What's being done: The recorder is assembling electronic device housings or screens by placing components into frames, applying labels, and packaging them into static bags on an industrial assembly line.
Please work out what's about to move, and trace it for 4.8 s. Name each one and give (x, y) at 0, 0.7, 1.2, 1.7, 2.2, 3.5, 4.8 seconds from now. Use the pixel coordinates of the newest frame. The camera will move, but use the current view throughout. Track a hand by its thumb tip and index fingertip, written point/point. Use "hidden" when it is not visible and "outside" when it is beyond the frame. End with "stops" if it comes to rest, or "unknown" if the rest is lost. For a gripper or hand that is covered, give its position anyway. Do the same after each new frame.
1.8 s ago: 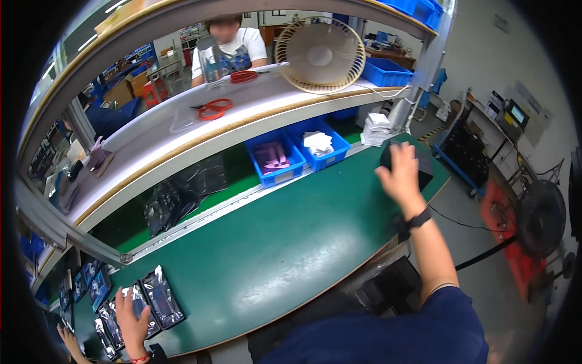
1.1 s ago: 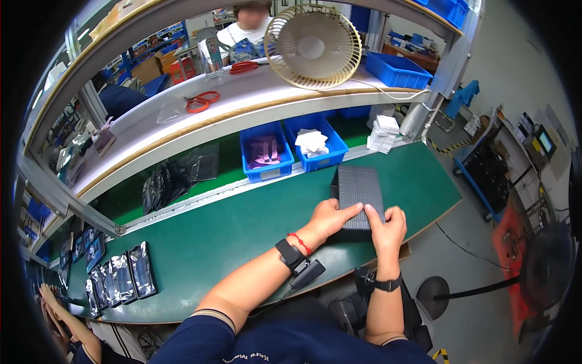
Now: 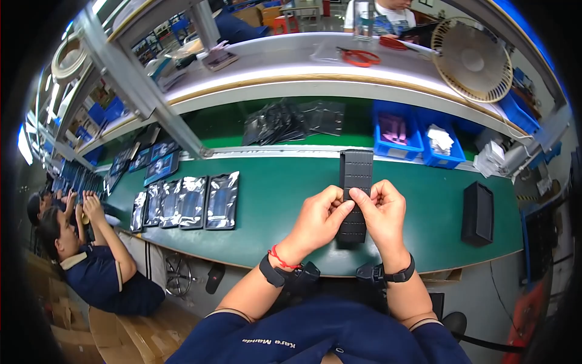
black plastic tray: (346, 197) (257, 200) stops
black plastic tray: hidden (354, 202) (308, 214) (275, 211) stops
black plastic tray: hidden hidden (381, 213) (360, 219) (313, 209) stops
black plastic tray: hidden hidden hidden (375, 219) (385, 221) (351, 213) (351, 213)
black plastic tray: hidden hidden hidden hidden hidden (436, 225) (417, 208)
left hand: (352, 202)/(344, 204) (302, 202)/(289, 210) (327, 206)/(312, 216) (366, 208)/(352, 223) (398, 204)/(381, 218) (449, 214)/(438, 227) (463, 206)/(454, 217)
right hand: (354, 191)/(371, 201) (378, 193)/(387, 207) (406, 199)/(413, 215) (385, 206)/(395, 221) (407, 208)/(410, 222) (454, 216)/(450, 225) (486, 218)/(482, 218)

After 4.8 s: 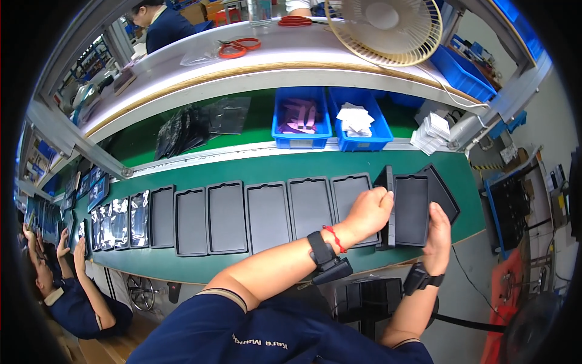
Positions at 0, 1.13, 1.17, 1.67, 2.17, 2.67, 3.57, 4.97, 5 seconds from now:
black plastic tray: (387, 207) (377, 212) stops
black plastic tray: (411, 210) (411, 187) (412, 187) (406, 202) stops
bunch of pink-tabbed films: hidden hidden hidden hidden hidden hidden (321, 124) (144, 249) (144, 248)
left hand: (395, 195)/(386, 208) (373, 232)/(374, 219) (373, 232)/(374, 219) (311, 253)/(308, 241) (230, 260)/(222, 253) (228, 261)/(222, 259) (231, 257)/(225, 258) (149, 255)/(150, 243) (151, 254)/(151, 242)
right hand: (430, 205)/(425, 205) (411, 199)/(426, 187) (415, 200)/(427, 188) (432, 196)/(431, 193) (311, 122)/(325, 101) (324, 129)/(315, 108) (319, 126)/(321, 124) (154, 206)/(155, 192) (153, 211)/(157, 198)

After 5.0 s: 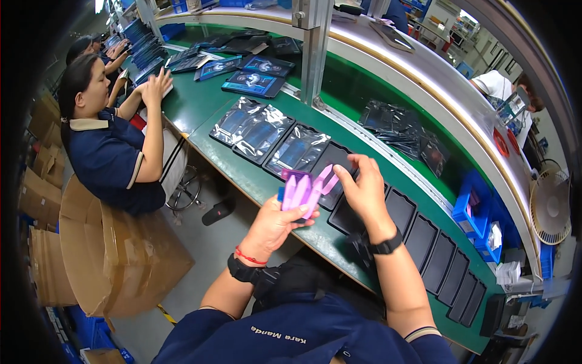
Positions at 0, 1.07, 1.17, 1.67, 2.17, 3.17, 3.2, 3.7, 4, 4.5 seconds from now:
bunch of pink-tabbed films: (298, 193) (358, 203) (367, 207) (399, 225) (423, 243) (448, 264) (449, 265) (467, 196) (463, 198) (471, 207)
left hand: (307, 206)/(310, 193) (365, 215)/(368, 199) (377, 222)/(379, 206) (404, 240)/(407, 227) (426, 256)/(428, 248) (448, 277)/(450, 268) (449, 278)/(451, 269) (469, 205)/(468, 196) (464, 204)/(462, 188) (466, 223)/(474, 209)
right hand: (339, 170)/(352, 162) (404, 219)/(412, 214) (400, 223)/(407, 219) (423, 244)/(429, 243) (446, 259)/(451, 258) (468, 293)/(471, 297) (465, 291)/(468, 294) (475, 309)/(476, 311) (482, 283)/(487, 290) (488, 224)/(488, 233)

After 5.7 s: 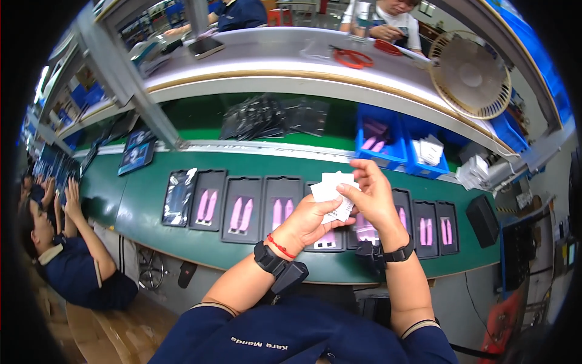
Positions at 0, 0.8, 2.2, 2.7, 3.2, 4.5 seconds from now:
bunch of white packets: (333, 196) (183, 232) (262, 226) (281, 215) (319, 216) (382, 224)
white packet: hidden hidden (311, 209) (340, 220) hidden (290, 226)
white packet: hidden hidden hidden hidden (362, 217) (330, 225)
left hand: (340, 198)/(349, 188) (196, 229)/(196, 215) (279, 225)/(281, 211) (290, 215)/(293, 206) (323, 215)/(327, 209) (385, 231)/(384, 222)
right hand: (341, 185)/(351, 177) (211, 196)/(221, 191) (282, 212)/(290, 211) (334, 208)/(344, 205) (368, 210)/(367, 212) (416, 226)/(424, 223)

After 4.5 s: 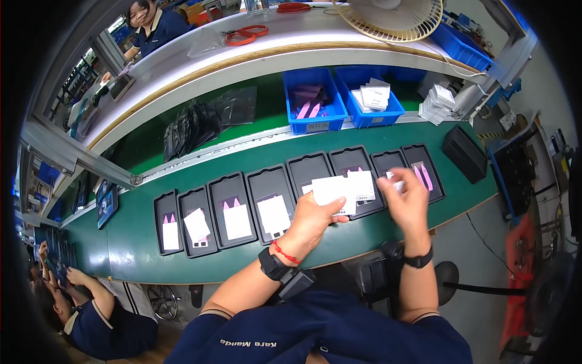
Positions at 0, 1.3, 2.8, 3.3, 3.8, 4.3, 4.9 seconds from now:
bunch of white packets: (334, 195) (368, 94) (373, 97) stops
white packet: (396, 182) (372, 199) stops
white packet: hidden (412, 184) hidden (342, 197) (342, 197) hidden hidden
screen in static bag: hidden hidden (142, 178) (135, 232) stops
screen in static bag: hidden hidden (242, 109) (158, 195) (151, 228) stops
screen in static bag: hidden hidden hidden hidden hidden (199, 134) (173, 171)
left hand: (345, 199)/(344, 189) (367, 95)/(357, 86) (138, 194)/(136, 181) (154, 255)/(139, 236) (145, 244)/(138, 229) (194, 156)/(191, 128) (164, 201)/(173, 178)
right hand: (382, 183)/(391, 177) (419, 184)/(430, 167) (262, 118)/(249, 101) (182, 196)/(173, 189) (159, 229)/(166, 213) (247, 129)/(228, 108) (232, 110)/(237, 94)

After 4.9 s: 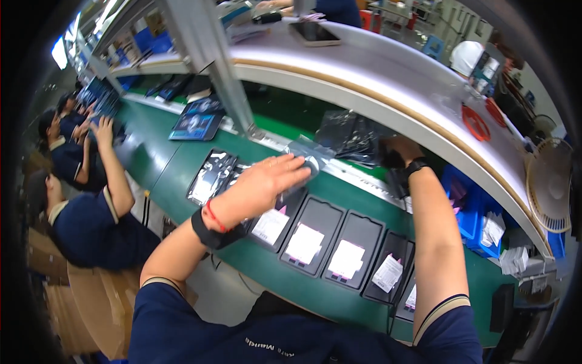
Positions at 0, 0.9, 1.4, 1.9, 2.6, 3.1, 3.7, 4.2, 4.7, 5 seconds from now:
screen in static bag: (305, 162) (278, 210) stops
screen in static bag: hidden hidden hidden (406, 152) (311, 226) (319, 229) stops
screen in static bag: hidden hidden hidden hidden (339, 132) (346, 130) (370, 225) (373, 215) (372, 233) (372, 233)
left hand: (278, 185)/(306, 173) (282, 262)/(281, 220) (282, 262)/(280, 221) (282, 262)/(282, 217) (315, 277)/(321, 249) (321, 272)/(334, 244) (404, 292)/(402, 274) (372, 319)/(375, 299) (219, 346)/(222, 345) (221, 304)/(223, 303)
right hand: (379, 141)/(389, 128) (381, 123)/(386, 110) (380, 125)/(385, 111) (424, 138)/(430, 125) (331, 162)/(327, 138) (336, 156)/(327, 143) (370, 268)/(376, 253) (370, 262)/(370, 248) (343, 278)/(348, 254) (345, 281)/(352, 256)

